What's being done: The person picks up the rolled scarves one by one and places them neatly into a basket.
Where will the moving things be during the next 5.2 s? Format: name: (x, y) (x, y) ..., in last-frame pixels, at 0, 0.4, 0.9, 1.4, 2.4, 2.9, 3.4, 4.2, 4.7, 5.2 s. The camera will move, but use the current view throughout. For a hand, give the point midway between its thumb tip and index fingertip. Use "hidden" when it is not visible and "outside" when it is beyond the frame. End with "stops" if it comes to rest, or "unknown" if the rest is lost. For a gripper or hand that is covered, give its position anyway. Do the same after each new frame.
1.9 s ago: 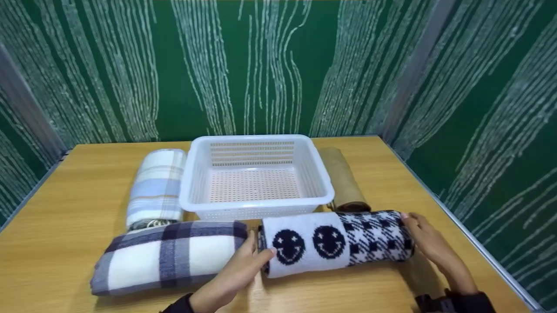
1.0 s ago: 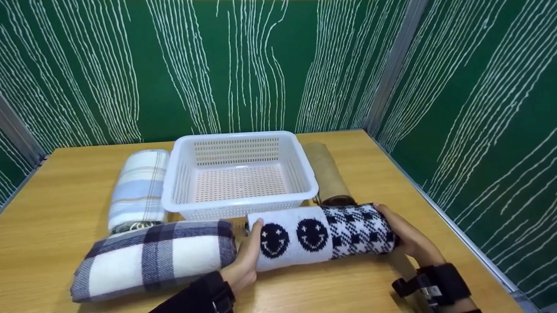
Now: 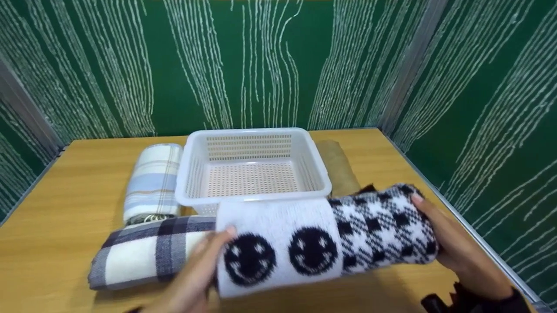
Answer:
black and white smiley houndstooth scarf: (325, 239) (277, 164) (255, 122) (251, 137) (252, 146) (251, 154) (251, 159) stops
left hand: (243, 226) (202, 154) (195, 109) (199, 125) (208, 139) (206, 139) (216, 135) (179, 125) (114, 220) (127, 240)
right hand: (416, 197) (366, 127) (333, 95) (319, 114) (311, 129) (308, 133) (309, 142) (299, 134) (283, 204) (257, 234)

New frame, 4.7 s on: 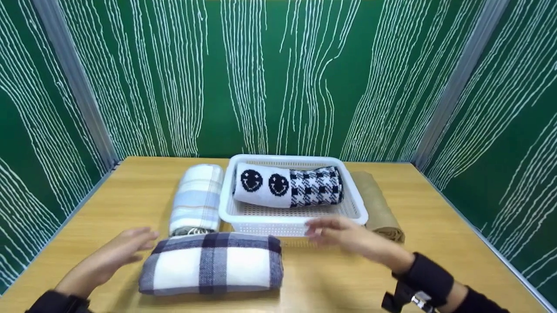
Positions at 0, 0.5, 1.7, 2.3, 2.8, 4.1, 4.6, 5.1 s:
dark purple and white plaid scarf: (212, 263) (211, 264) (221, 255) (294, 175) (296, 191) (291, 203) stops
left hand: (165, 230) (171, 251) (164, 228) (247, 157) (258, 174) (258, 200) (258, 202) (215, 179)
right hand: (322, 230) (293, 258) (302, 235) (363, 162) (357, 177) (346, 200) (345, 203) (354, 188)

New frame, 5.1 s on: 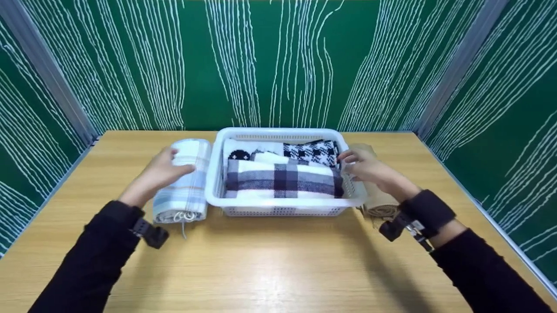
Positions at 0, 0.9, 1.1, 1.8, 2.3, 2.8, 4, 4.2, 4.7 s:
light blue and white plaid scarf: (184, 178) (184, 179) (183, 180) (173, 218) (157, 258) (171, 279) (288, 276) stops
left hand: (199, 158) (199, 177) (198, 181) (186, 216) (160, 257) (171, 277) (286, 271) (290, 270) (229, 253)
right hand: (353, 164) (362, 165) (362, 165) (361, 167) (362, 167) (363, 167) (363, 165) (363, 165) (375, 234)

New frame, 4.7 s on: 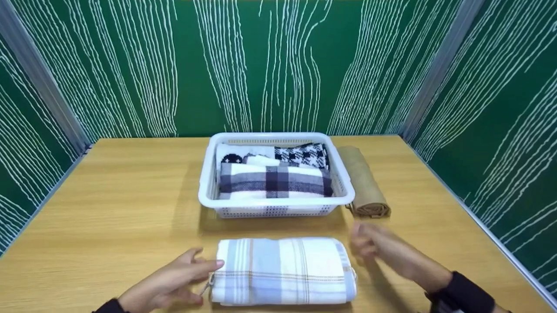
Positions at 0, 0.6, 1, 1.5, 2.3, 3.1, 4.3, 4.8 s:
light blue and white plaid scarf: (283, 271) (293, 273) (289, 273) (291, 252) (289, 174) (284, 130) (276, 145) (275, 147)
left hand: (223, 252) (267, 267) (261, 268) (252, 243) (236, 169) (240, 125) (243, 146) (243, 148)
right hand: (363, 230) (337, 246) (337, 243) (345, 226) (364, 160) (352, 120) (331, 136) (331, 136)

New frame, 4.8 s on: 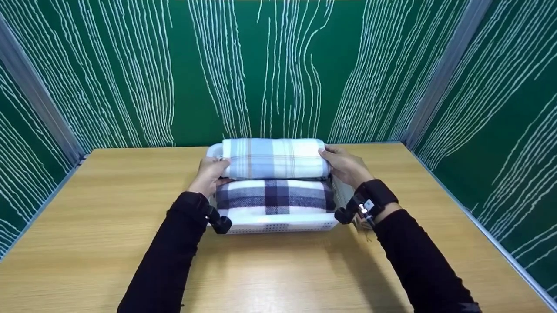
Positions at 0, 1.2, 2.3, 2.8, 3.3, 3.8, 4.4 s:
tan rolled scarf: (370, 199) (370, 199) (365, 195) (369, 204) (375, 216) (378, 232) (388, 248)
left hand: (241, 160) (213, 183) unknown
right hand: (333, 147) (377, 166) (366, 187) (370, 196) (377, 208) (383, 225) (392, 240)

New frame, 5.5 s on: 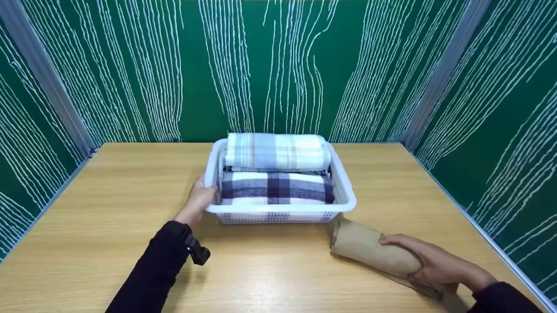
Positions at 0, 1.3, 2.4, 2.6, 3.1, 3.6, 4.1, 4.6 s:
tan rolled scarf: (388, 256) (340, 255) (299, 252) (293, 252) (283, 251) stops
right hand: (405, 259) (357, 259) (314, 255) (309, 255) (299, 255) (308, 243) (347, 233) (333, 239)

